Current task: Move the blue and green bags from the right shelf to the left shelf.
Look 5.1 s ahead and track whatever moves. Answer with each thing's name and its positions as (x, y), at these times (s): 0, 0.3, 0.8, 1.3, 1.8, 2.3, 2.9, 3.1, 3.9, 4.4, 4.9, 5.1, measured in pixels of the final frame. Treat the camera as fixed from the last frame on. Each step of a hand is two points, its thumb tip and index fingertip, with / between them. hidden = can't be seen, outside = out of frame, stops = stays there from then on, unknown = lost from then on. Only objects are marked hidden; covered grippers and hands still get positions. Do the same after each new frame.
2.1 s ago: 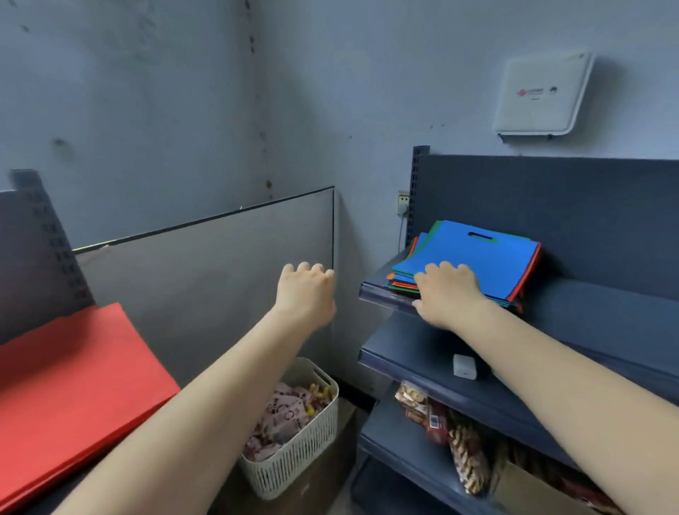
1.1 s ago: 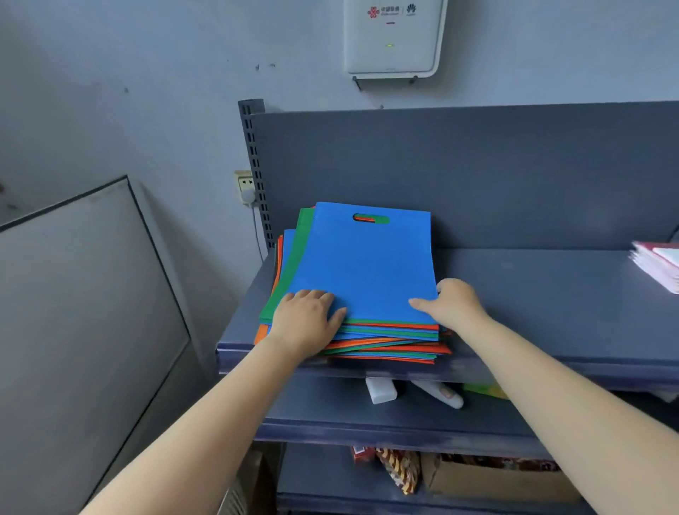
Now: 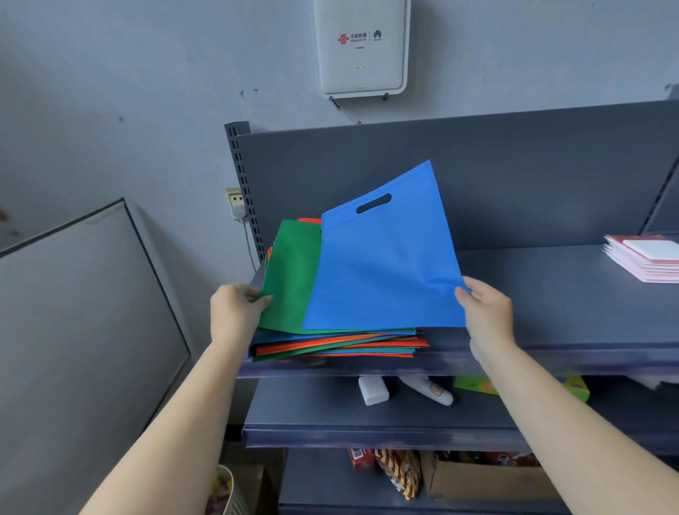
blue non-woven bag: (384, 258) (388, 266) (286, 353) hidden hidden hidden hidden hidden hidden hidden hidden hidden
green non-woven bag: (295, 274) (276, 266) outside hidden hidden hidden hidden hidden hidden hidden hidden hidden
left hand: (268, 296)/(258, 295) (236, 318)/(234, 328) outside unknown
right hand: (460, 292)/(451, 274) (471, 312)/(463, 295) (427, 408)/(419, 388) unknown

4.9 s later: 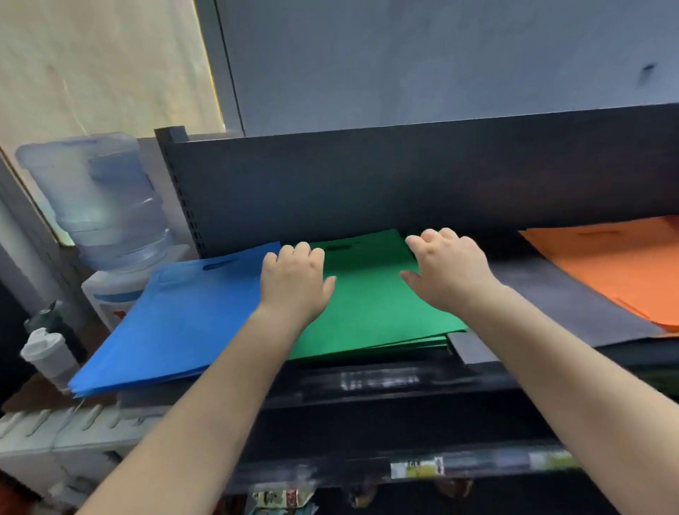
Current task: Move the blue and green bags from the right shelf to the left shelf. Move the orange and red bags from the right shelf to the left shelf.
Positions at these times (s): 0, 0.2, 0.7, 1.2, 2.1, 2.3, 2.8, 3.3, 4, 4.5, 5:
left hand: (333, 269)/(316, 253) (449, 257)/(431, 234) outside outside outside outside outside outside outside outside outside
right hand: (395, 264)/(406, 238) (515, 262)/(531, 237) outside outside outside unknown

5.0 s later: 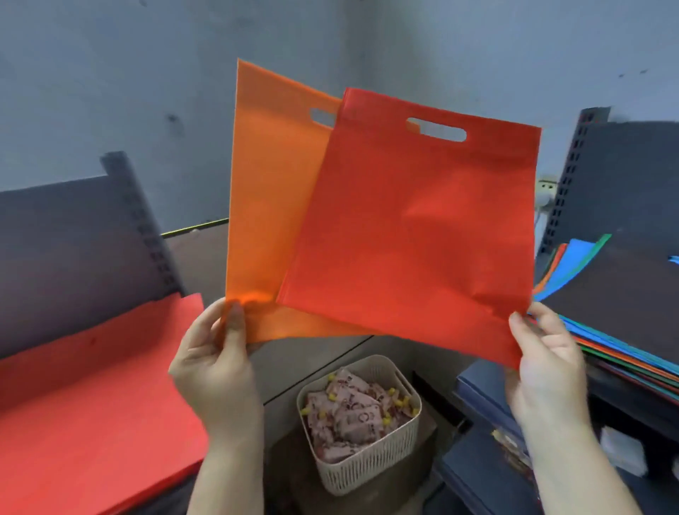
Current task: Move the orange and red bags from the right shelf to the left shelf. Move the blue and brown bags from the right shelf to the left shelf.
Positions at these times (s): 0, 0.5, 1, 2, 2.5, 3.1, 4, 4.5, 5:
red non-woven bag: (422, 223) (179, 278) outside outside (86, 416) (70, 425) stops
orange non-woven bag: (281, 207) outside outside outside stops
brown non-woven bag: (626, 292) (626, 292) (626, 292) (626, 292) (626, 292) (626, 292) (626, 292) outside outside
left hand: (233, 297)/(231, 294) outside unknown
right hand: (510, 310)/(512, 300) (276, 369)/(266, 356) (39, 411)/(15, 397) (2, 446)/outside (185, 395)/(194, 376) (381, 346)/(393, 320) outside outside outside

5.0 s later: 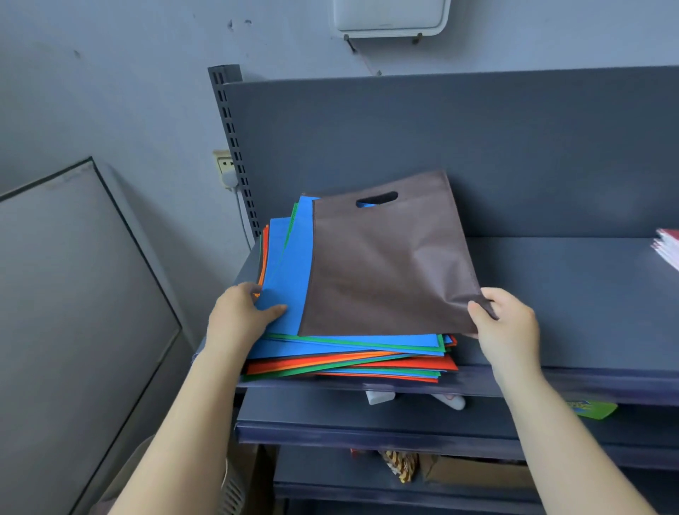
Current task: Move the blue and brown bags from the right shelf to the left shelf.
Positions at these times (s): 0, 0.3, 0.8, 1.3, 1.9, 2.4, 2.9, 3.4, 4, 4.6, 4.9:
brown non-woven bag: (387, 263) (383, 253) (381, 257) outside hidden hidden hidden hidden hidden hidden hidden
blue non-woven bag: (291, 274) (280, 271) (213, 270) outside hidden hidden hidden hidden hidden hidden hidden
left hand: (282, 302)/(257, 284) (251, 284)/(249, 282) (135, 370)/(134, 367) unknown
right hand: (473, 304)/(472, 293) (468, 306)/(469, 288) (473, 338)/(476, 315) outside unknown

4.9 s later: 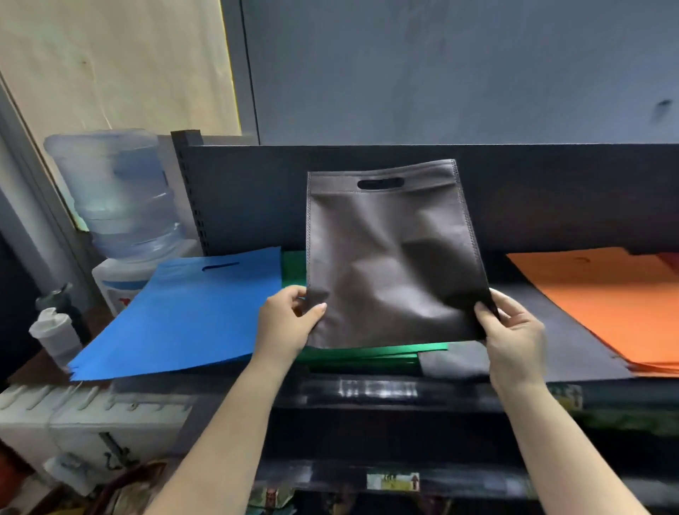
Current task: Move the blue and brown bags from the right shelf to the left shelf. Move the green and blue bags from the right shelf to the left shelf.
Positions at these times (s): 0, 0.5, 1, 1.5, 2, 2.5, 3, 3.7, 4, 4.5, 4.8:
brown non-woven bag: (395, 258) (457, 309) (399, 291) stops
left hand: (324, 305)/(317, 298) (442, 324)/(423, 302) (676, 329)/(644, 302) outside outside outside outside outside outside outside outside
right hand: (474, 303)/(468, 290) (603, 327)/(612, 313) outside outside outside outside unknown

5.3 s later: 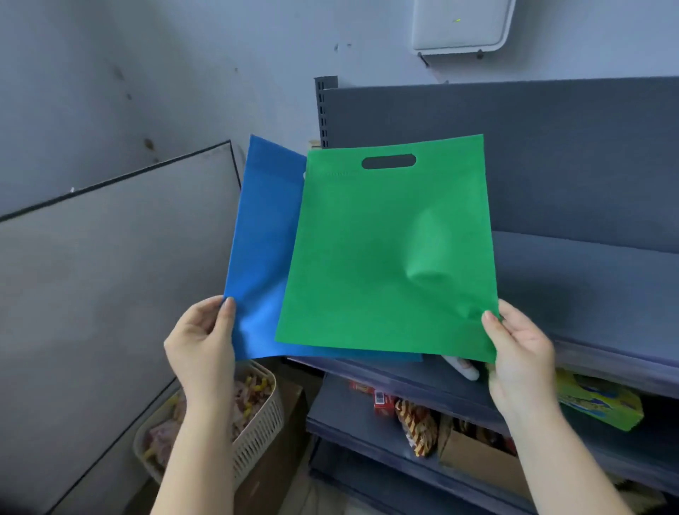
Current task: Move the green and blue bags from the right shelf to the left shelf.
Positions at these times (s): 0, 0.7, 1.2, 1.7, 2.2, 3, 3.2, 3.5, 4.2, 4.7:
green non-woven bag: (390, 250) outside hidden hidden hidden hidden hidden hidden hidden hidden
right hand: (484, 314)/(477, 293) (147, 499)/outside unknown

